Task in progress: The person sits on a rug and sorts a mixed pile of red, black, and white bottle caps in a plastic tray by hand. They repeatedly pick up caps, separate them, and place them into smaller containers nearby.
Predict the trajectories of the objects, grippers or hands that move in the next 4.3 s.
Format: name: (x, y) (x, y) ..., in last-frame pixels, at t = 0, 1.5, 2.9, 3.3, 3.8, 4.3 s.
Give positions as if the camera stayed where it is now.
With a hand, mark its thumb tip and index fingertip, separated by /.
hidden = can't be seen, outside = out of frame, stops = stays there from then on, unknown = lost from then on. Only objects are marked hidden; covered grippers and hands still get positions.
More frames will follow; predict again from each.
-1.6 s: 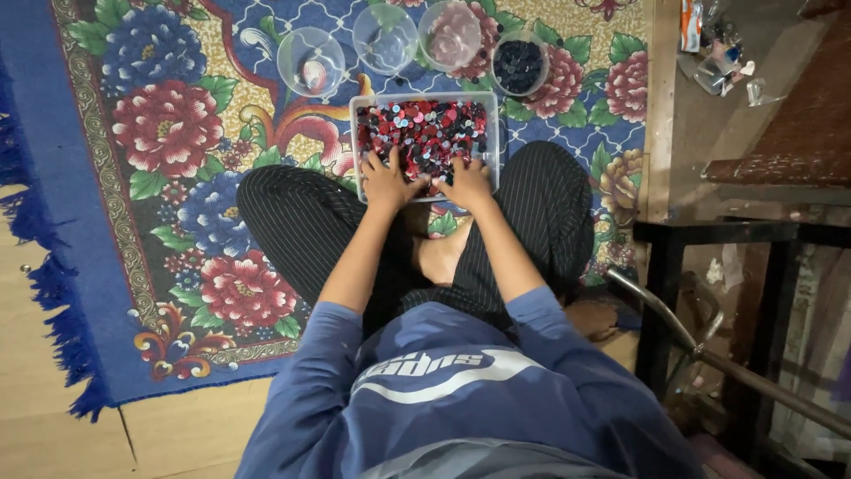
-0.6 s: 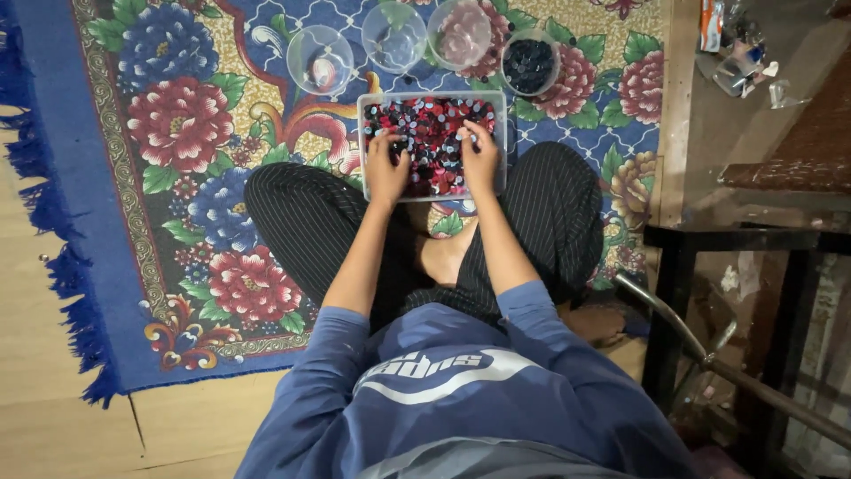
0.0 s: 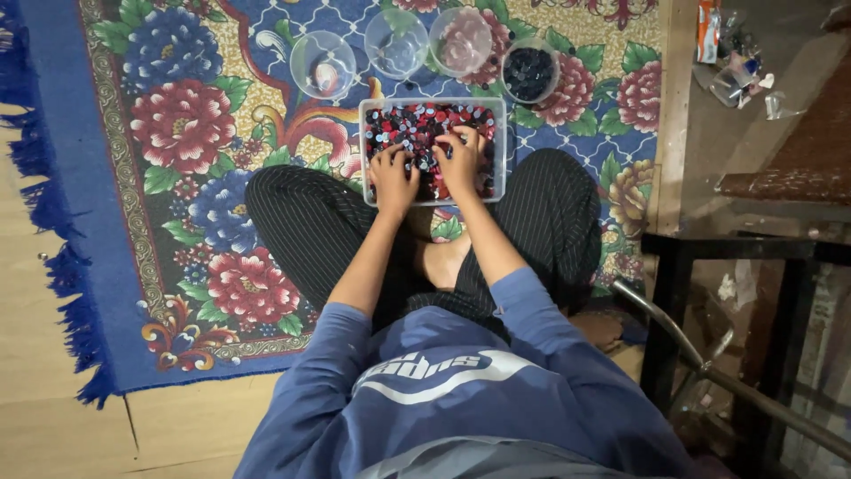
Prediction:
small black cap: hidden (421, 162) (437, 155) (524, 74) hidden hidden
right hand: (434, 147)/(439, 140) (427, 165)/(425, 145) (439, 152)/(445, 149) (517, 77)/(529, 67) (417, 164)/(422, 153) (428, 164)/(424, 157)

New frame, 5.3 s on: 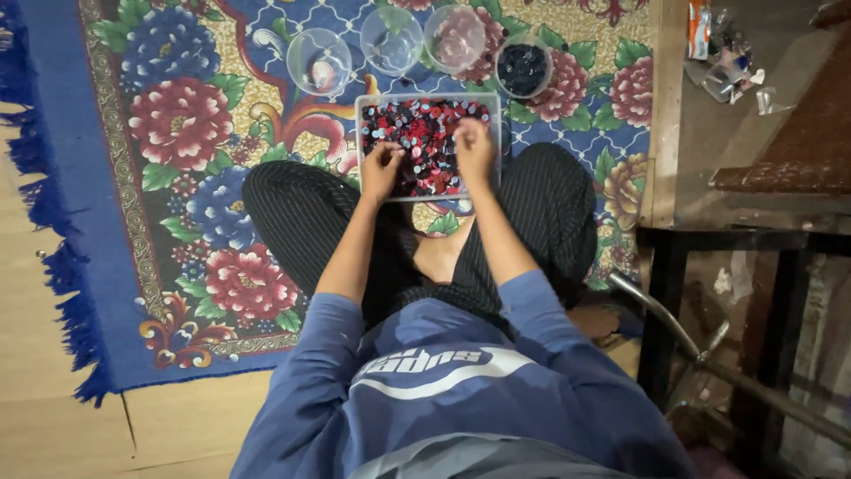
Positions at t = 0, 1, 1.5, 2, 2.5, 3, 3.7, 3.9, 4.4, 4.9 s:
small black cap: (400, 152) (417, 168) (453, 141) (452, 144) (458, 140) (523, 72) hidden hidden hidden hidden
small black cap: hidden hidden hidden hidden (410, 156) (407, 157) (418, 164) (424, 162) (507, 90) hidden
left hand: (403, 151)/(400, 147) (422, 175)/(426, 164) (424, 168)/(418, 155) (418, 163)/(416, 158) (413, 157)/(412, 150) (409, 156)/(405, 157) (421, 171)/(420, 159) (421, 168)/(420, 156) (414, 171)/(413, 166) (413, 162)/(414, 159)
right hand: (459, 132)/(461, 121) (421, 169)/(419, 161) (453, 148)/(458, 137) (450, 149)/(455, 138) (456, 146)/(464, 134) (514, 81)/(531, 68) (422, 167)/(422, 159) (425, 164)/(423, 155) (503, 90)/(509, 85) (472, 128)/(477, 119)

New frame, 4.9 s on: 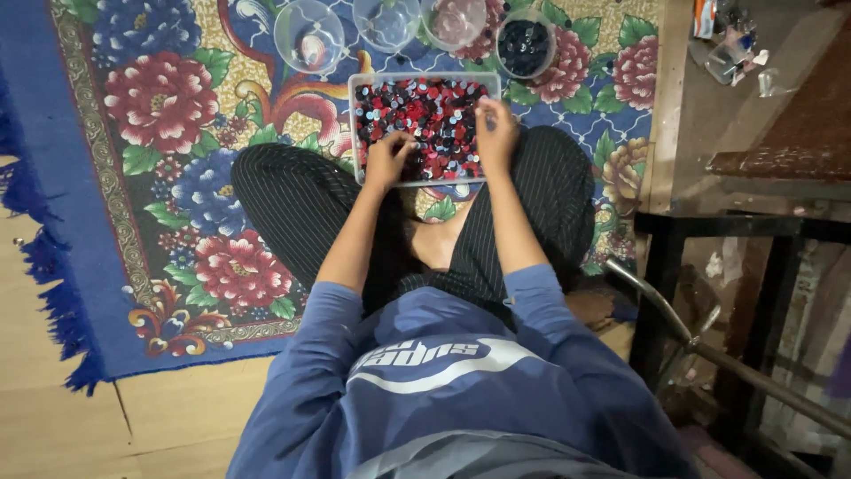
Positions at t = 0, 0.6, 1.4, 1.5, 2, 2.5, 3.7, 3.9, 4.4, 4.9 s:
small black cap: (412, 141) (424, 142) (455, 117) (458, 115) (529, 52) hidden hidden hidden hidden hidden
small black cap: hidden hidden hidden hidden hidden (414, 146) (426, 141) (431, 138) (477, 107) hidden
left hand: (414, 144)/(414, 140) (419, 145)/(422, 137) (417, 142)/(418, 137) (414, 143)/(414, 138) (416, 148)/(404, 147) (419, 154)/(417, 146) (398, 132)/(398, 124) stops
right hand: (476, 108)/(482, 99) (427, 141)/(424, 135) (457, 118)/(456, 112) (459, 116)/(458, 110) (526, 57)/(535, 45) (418, 150)/(417, 139) (427, 144)/(422, 137) (432, 141)/(428, 132) (474, 110)/(477, 100) (459, 107)/(466, 89)

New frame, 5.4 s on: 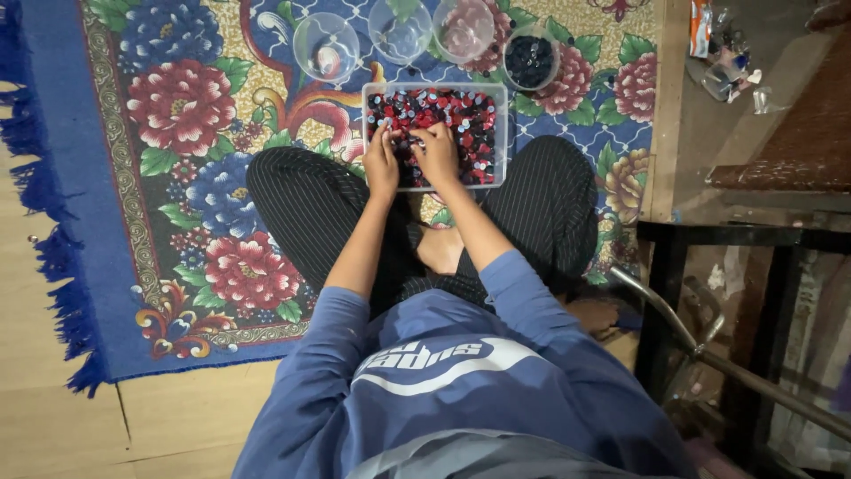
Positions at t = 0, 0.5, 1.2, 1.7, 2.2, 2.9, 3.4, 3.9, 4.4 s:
small black cap: hidden (432, 152) (422, 153) (428, 147) (426, 147) (527, 54) hidden hidden hidden
small black cap: hidden hidden hidden hidden hidden (410, 137) (418, 143) (420, 146) (525, 70)
left hand: (386, 134)/(388, 119) (416, 146)/(411, 139) (424, 154)/(426, 149) (406, 139)/(398, 133) (403, 137)/(400, 135) (410, 140)/(410, 136) (415, 144)/(418, 135) (421, 152)/(427, 140) (418, 143)/(416, 127)
right hand: (413, 147)/(412, 134) (432, 153)/(439, 150) (421, 157)/(422, 148) (426, 149)/(426, 141) (426, 151)/(424, 141) (521, 62)/(533, 50) (419, 148)/(419, 135) (419, 150)/(422, 136) (513, 75)/(532, 62)

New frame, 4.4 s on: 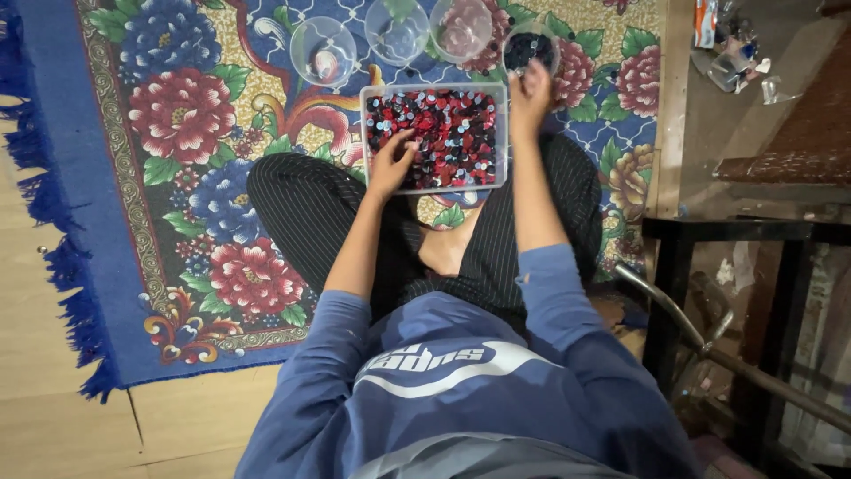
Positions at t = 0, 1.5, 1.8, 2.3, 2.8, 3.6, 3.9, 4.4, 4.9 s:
right hand: (512, 72)/(531, 59) (439, 145)/(441, 126) (441, 142)/(437, 130) (442, 142)/(433, 131) (439, 138)/(430, 129) (433, 149)/(433, 145) (441, 149)/(439, 140) (428, 141)/(431, 135) (448, 147)/(443, 137)

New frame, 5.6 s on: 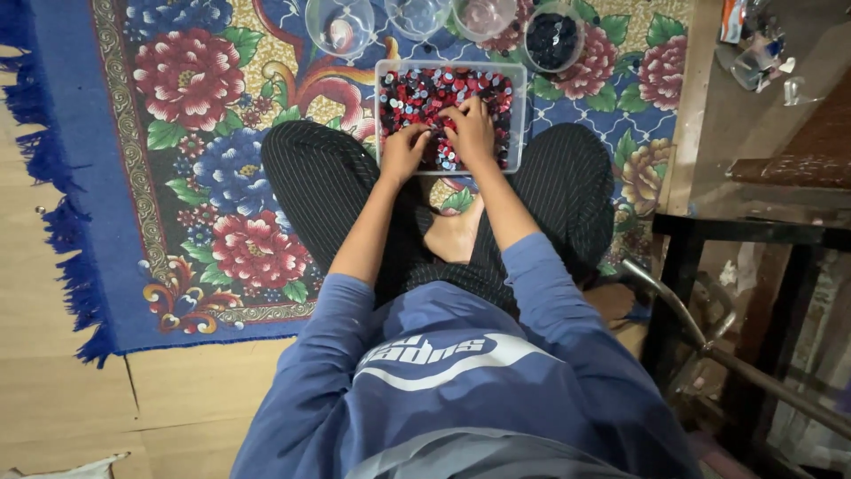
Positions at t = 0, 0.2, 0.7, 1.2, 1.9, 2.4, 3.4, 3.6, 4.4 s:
small black cap: hidden hidden (452, 120) (491, 98) hidden hidden hidden hidden hidden
small black cap: hidden hidden hidden hidden hidden (438, 138) (468, 118) (469, 116) (512, 93)
left hand: (428, 133)/(430, 127) (428, 133)/(431, 128) (429, 133)/(432, 128) (433, 138)/(436, 131) (430, 135)/(432, 128) (437, 145)/(440, 136) (440, 145)/(433, 124) (436, 141)/(432, 131) (426, 126)/(427, 119)
right hand: (447, 129)/(443, 116) (445, 127)/(441, 118) (452, 125)/(451, 117) (493, 104)/(494, 93) (507, 100)/(521, 73) (440, 141)/(441, 127) (467, 120)/(467, 110) (468, 119)/(469, 109) (510, 96)/(514, 88)

